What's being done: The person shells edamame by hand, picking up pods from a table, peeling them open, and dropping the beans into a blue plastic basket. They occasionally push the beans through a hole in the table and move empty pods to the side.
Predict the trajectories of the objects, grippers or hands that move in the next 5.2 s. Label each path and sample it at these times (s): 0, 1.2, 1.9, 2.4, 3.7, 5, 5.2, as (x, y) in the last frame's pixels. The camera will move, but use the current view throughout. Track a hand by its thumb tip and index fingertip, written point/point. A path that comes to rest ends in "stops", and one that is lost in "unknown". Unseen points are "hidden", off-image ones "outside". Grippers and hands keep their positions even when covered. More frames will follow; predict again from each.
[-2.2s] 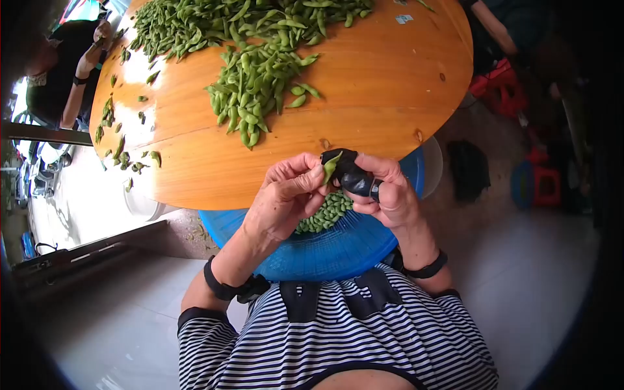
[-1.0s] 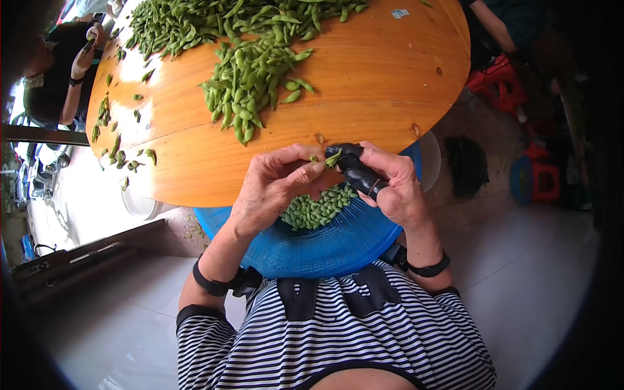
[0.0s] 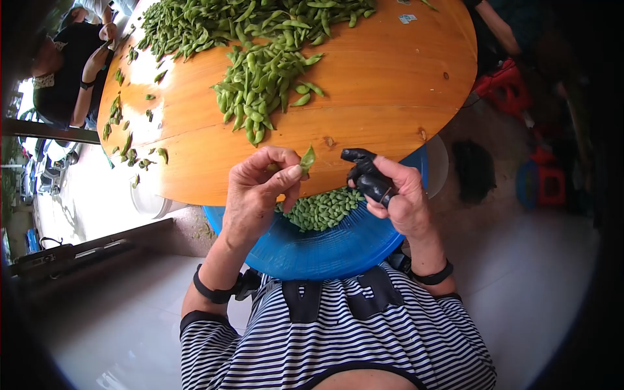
green edamame pod: (307, 161) (344, 180) (202, 238) hidden hidden hidden hidden
green edamame pod: (302, 99) (302, 99) (302, 99) (306, 95) (339, 200) hidden hidden
left hand: (299, 170)/(298, 167) (332, 176)/(335, 162) (194, 241)/(195, 232) (293, 102)/(296, 95) (334, 199)/(329, 202) (255, 139)/(252, 133) (261, 138)/(257, 129)
right hand: (380, 185)/(351, 165) (374, 199)/(352, 184) (389, 180)/(387, 159) (406, 181)/(399, 153) (382, 215)/(350, 202) (397, 195)/(380, 175) (389, 195)/(370, 172)

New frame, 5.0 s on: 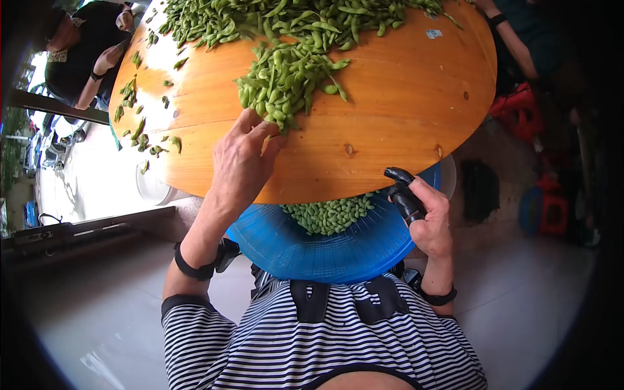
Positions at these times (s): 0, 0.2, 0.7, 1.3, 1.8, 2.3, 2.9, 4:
green edamame pod: hidden (286, 125) (345, 174) (355, 194) hidden hidden hidden hidden
green edamame pod: hidden hidden (306, 133) (306, 133) (306, 133) (306, 133) (312, 137) (342, 209)
left hand: (276, 139)/(273, 133) (283, 138)/(279, 129) (340, 187)/(336, 178) (344, 196)/(343, 186) (315, 221)/(330, 219) (218, 177)/(213, 153) (304, 137)/(305, 127) (337, 216)/(325, 219)
right hand: (410, 210)/(397, 189) (403, 209)/(387, 185) (383, 216)/(355, 199) (387, 215)/(358, 197) (417, 214)/(404, 173) (420, 205)/(404, 171) (406, 210)/(388, 177) (375, 227)/(356, 206)

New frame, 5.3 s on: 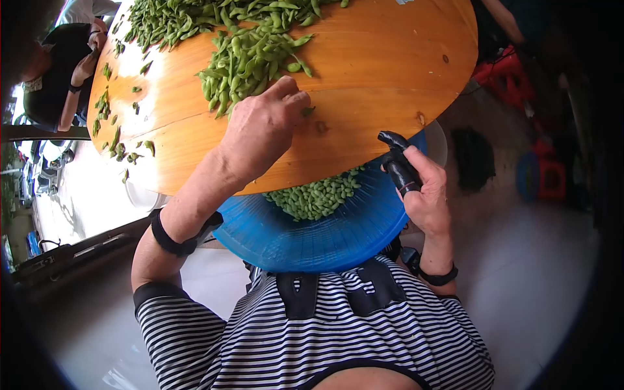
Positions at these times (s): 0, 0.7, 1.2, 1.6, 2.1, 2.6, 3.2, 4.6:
green edamame pod: (306, 111) (347, 155) (360, 172) (342, 175) (340, 192) (360, 198) hidden hidden
left hand: (292, 112)/(301, 105) (341, 165)/(331, 160) (355, 177)/(347, 179) (341, 179)/(341, 177) (336, 183)/(341, 198) (332, 208)/(343, 202) (343, 191)/(343, 189) (338, 145)/(350, 140)
right hand: (408, 185)/(391, 152) (384, 191)/(353, 156) (394, 186)/(362, 168) (382, 203)/(357, 185) (374, 218)/(361, 187) (400, 218)/(376, 186) (465, 201)/(472, 173) (453, 206)/(456, 175)

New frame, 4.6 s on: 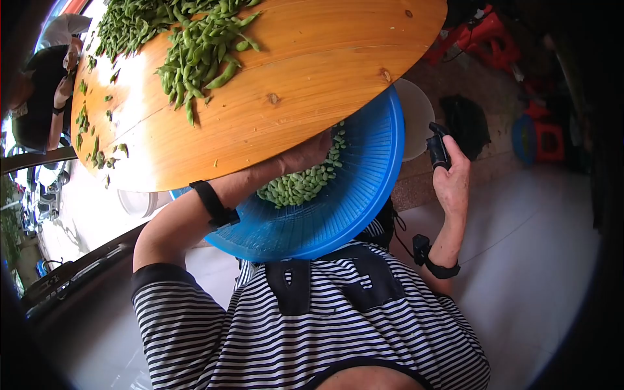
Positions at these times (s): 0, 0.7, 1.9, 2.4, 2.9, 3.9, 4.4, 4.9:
left hand: (304, 118)/(314, 110) (284, 117)/(304, 110) (305, 196)/(305, 194) (118, 230)/(119, 235) (173, 188)/(175, 192) (120, 193)/(115, 187) (129, 190)/(121, 181) (194, 114)/(184, 101)
right hand: (442, 169)/(441, 134) (442, 166)/(436, 132) (436, 157)/(431, 125) (446, 133)/(438, 98) (454, 122)/(447, 86) (415, 97)/(397, 67) (414, 98)/(401, 73) (405, 105)/(388, 80)

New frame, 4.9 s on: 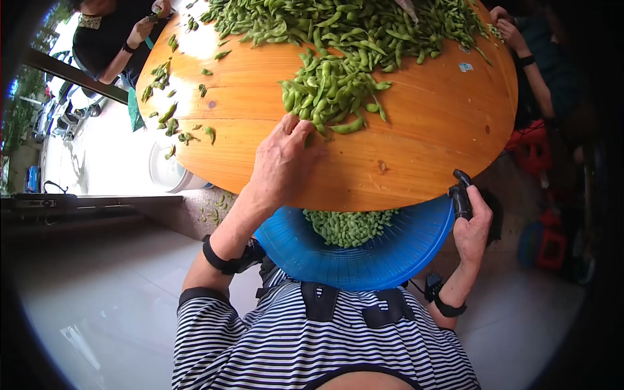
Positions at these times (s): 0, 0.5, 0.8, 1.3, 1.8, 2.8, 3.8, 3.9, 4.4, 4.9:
green edamame pod: (308, 140) (356, 163) (382, 186) (386, 198) (381, 198) (496, 201) hidden hidden hidden hidden
curved edamame pod: (212, 134) (212, 134) (212, 134) (212, 134) (212, 134) (212, 134) (206, 141) (227, 147) (374, 195) (377, 202)
left hand: (316, 148)/(312, 132) (355, 171)/(352, 165) (384, 193)/(376, 193) (387, 202)/(379, 202) (386, 202)/(379, 213) (318, 223)/(326, 214) (214, 133)/(213, 128) (222, 128)/(221, 121) (375, 202)/(372, 201) (377, 207)/(373, 207)
right hand: (464, 209)/(461, 188) (415, 225)/(397, 198) (405, 224)/(389, 187) (414, 222)/(395, 202) (411, 233)/(396, 216) (497, 232)/(508, 205) (493, 231)/(501, 204) (488, 227)/(493, 200) (394, 236)/(382, 197) (404, 238)/(381, 213)

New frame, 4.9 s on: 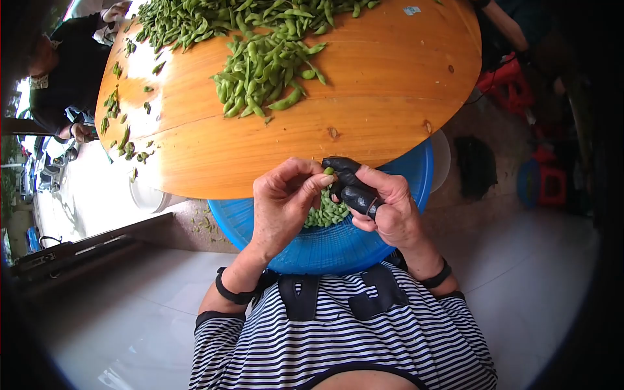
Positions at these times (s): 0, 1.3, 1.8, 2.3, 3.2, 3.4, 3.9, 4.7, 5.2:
long green edamame pod: (286, 101) (286, 101) (295, 95) (349, 129) (355, 123) (356, 120) (356, 133) (367, 146) (470, 148)
left hand: (328, 178)/(325, 179) (157, 211)/(156, 210) (279, 105)/(284, 95) (341, 146)/(341, 138) (364, 133)/(358, 132) (361, 128)/(353, 135) (351, 130)/(357, 144) (343, 157)/(362, 127) (350, 229)/(364, 212)
right hand: (369, 206)/(336, 183) (439, 178)/(426, 159) (431, 184)/(417, 158) (382, 169)/(360, 137) (386, 150)/(366, 128) (390, 153)/(366, 129) (386, 168)/(380, 140) (398, 182)/(393, 152) (480, 183)/(487, 156)

